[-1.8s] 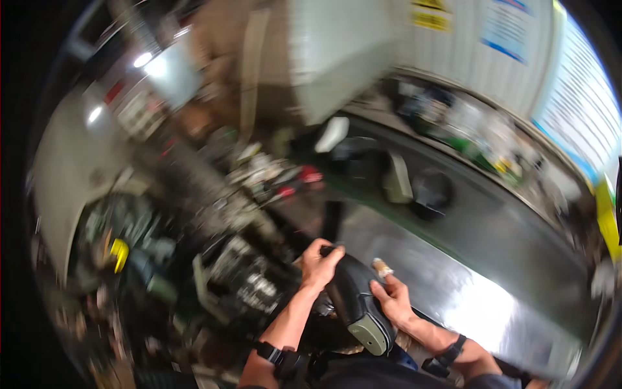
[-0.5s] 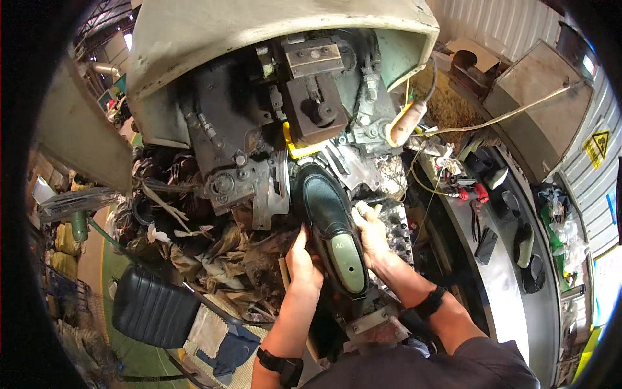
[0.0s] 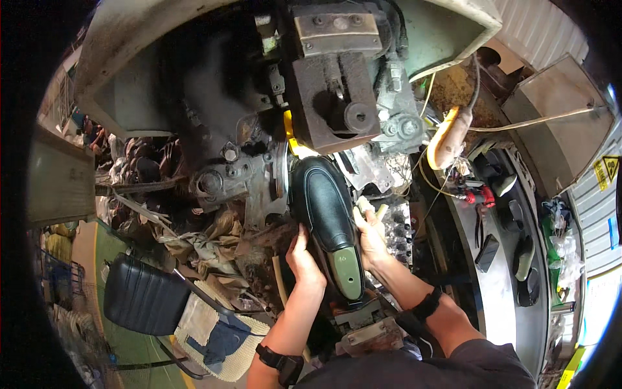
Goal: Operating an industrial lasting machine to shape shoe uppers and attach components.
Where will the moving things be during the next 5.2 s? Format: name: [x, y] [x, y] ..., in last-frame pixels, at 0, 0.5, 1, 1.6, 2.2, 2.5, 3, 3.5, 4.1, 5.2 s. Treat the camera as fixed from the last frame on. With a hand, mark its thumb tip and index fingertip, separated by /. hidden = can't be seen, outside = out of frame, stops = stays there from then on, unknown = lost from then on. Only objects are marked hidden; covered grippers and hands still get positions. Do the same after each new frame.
black loafer on green last: hidden hidden [314, 277] [312, 345] [456, 356] [506, 347] [521, 381] [534, 381] [534, 381] hidden
black leather shoe upper: [528, 287] [528, 287] [528, 287] [528, 287] [528, 287] [528, 287] [528, 287] [540, 307] [507, 361] [524, 371]
green shoe last with white insole: [524, 259] [524, 259] [524, 259] [524, 259] [524, 259] [524, 259] [524, 259] [524, 259] [522, 278] [514, 342]
left hand: [301, 225]/[312, 222] [300, 224]/[309, 223] [319, 267]/[307, 258] [288, 335]/[275, 318] [335, 250]/[350, 237] [462, 279]/[463, 278] [465, 311]/[461, 309] [486, 299]/[480, 294] [520, 294]/[519, 269] [491, 357]/[495, 358]
right hand: [355, 209]/[355, 200] [355, 209]/[360, 199] [357, 215]/[350, 214] [380, 261]/[382, 238] [419, 365]/[466, 326] [482, 355]/[493, 334] [518, 381]/[515, 379] [527, 311]/[521, 325] [480, 387]/[477, 385] [501, 382]/[500, 377]

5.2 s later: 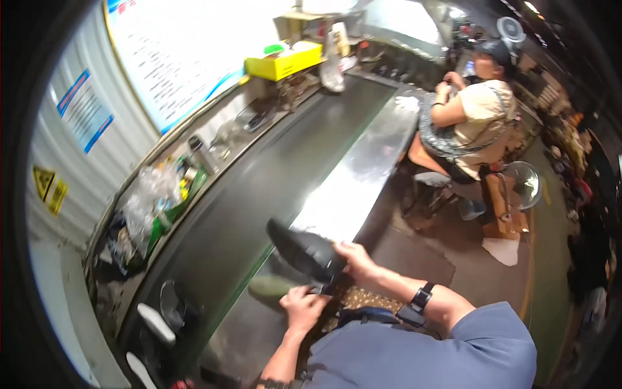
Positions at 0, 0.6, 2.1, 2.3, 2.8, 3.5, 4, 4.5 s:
black leather shoe upper: [306, 253] [273, 291] outside outside outside outside outside outside
green shoe last with white insole: [275, 291] [294, 300] outside outside outside outside outside outside
left hand: [311, 298]/[309, 288] [243, 277]/[245, 281] outside unknown
right hand: [335, 249]/[327, 250] [312, 315]/[311, 304] outside outside unknown

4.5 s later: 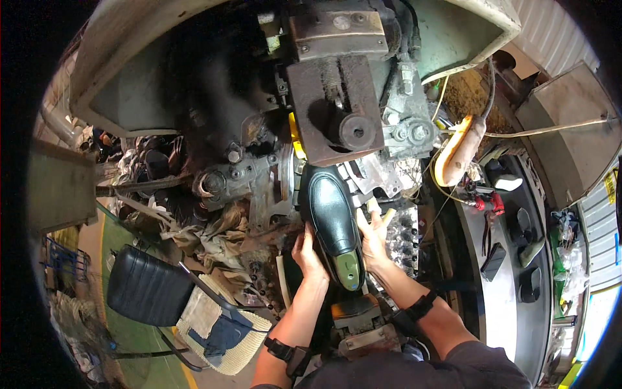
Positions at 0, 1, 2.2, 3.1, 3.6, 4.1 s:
black loafer on green last: hidden hidden [495, 338] outside outside hidden
black leather shoe upper: [330, 214] [321, 205] hidden hidden hidden hidden
green shoe last with white insole: [347, 266] [334, 260] hidden hidden hidden hidden
black leather shoe upper: [530, 285] [530, 285] [530, 285] [530, 285] [510, 345] [514, 360]
green shoe last with white insole: [531, 253] [531, 253] [531, 253] [531, 253] [531, 253] [539, 268]
left hand: [306, 224]/[314, 228] [346, 295]/[345, 284] [489, 284]/[486, 283] [512, 309]/[524, 297] [519, 335]/[518, 332] [518, 263]/[524, 253]
right hand: [358, 212]/[368, 197] [415, 236]/[437, 224] [491, 364]/[507, 344] [482, 358]/[489, 352] [496, 370]/[486, 373] [495, 377]/[490, 373]

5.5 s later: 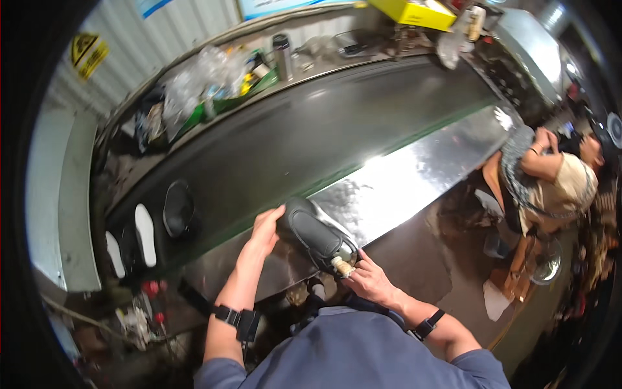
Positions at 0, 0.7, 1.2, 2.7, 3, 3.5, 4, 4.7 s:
black leather shoe upper: [313, 231] [324, 244] [311, 262] outside stops
green shoe last with white insole: [340, 258] [354, 266] [352, 281] outside outside outside stops
left hand: [282, 207]/[288, 209] [297, 217]/[287, 224] [290, 237]/[281, 241] outside outside outside outside outside
right hand: [346, 281]/[348, 274] [355, 280]/[357, 252] [351, 273]/[353, 234] outside outside outside outside outside

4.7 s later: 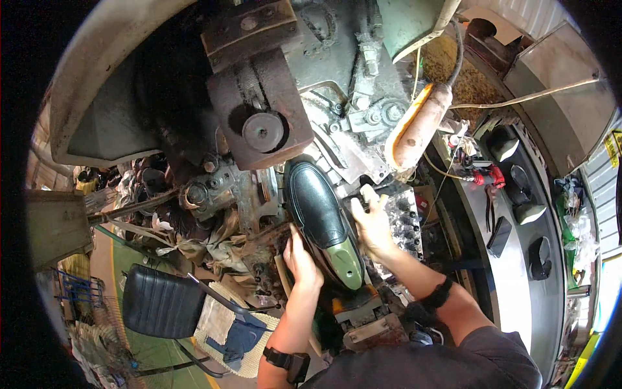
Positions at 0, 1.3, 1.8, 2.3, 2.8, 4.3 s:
black leather shoe upper: hidden [277, 369] outside [571, 346] [546, 350] [560, 365]
green shoe last with white insole: hidden [315, 382] outside [557, 363] [541, 353] [559, 363]
black leather shoe upper: [316, 209] [343, 239] stops
green shoe last with white insole: [343, 263] [348, 245] stops
black leather shoe upper: [539, 256] [539, 256] [539, 256] [539, 256] [539, 256] [530, 342]
green shoe last marked 2: [530, 213] [530, 213] [530, 213] [530, 213] [530, 213] [542, 277]
left hand: [295, 231]/[305, 226] [236, 336]/[233, 309] [431, 299]/[419, 275] [537, 282]/[533, 277] [518, 317]/[514, 306] [523, 281]/[532, 283]
right hand: [356, 203]/[371, 188] [431, 223]/[443, 198] [406, 361]/[465, 315] [490, 350]/[525, 334] [538, 359]/[533, 350] [506, 367]/[507, 357]

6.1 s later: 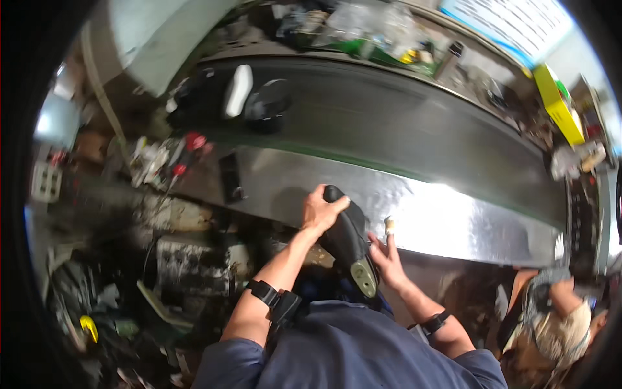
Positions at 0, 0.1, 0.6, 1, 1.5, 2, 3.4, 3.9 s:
black leather shoe upper: hidden hidden [108, 330] [121, 339] hidden hidden hidden hidden
green shoe last with white insole: [130, 334] [130, 334] [130, 334] [147, 353] hidden hidden hidden hidden
black leather shoe upper: [345, 231] [335, 241] [180, 298] [151, 318] [138, 314] [139, 312] [144, 308] [144, 308]
green shoe last marked 2: [363, 276] [358, 287] [220, 332] [183, 344] [162, 333] [165, 329] [179, 323] [179, 323]
left hand: [349, 199]/[338, 192] [323, 204]/[312, 197] [126, 308]/[123, 324] [151, 346]/[136, 342] [139, 344]/[140, 335] [137, 339]/[139, 331] [157, 343]/[159, 341] [212, 375]/[214, 373]
right hand: [370, 254]/[385, 232] [353, 231]/[350, 225] [173, 304]/[170, 283] [140, 326]/[140, 304] [131, 316]/[134, 297] [134, 310]/[137, 289] [136, 297]/[143, 282] [200, 229]/[206, 206]

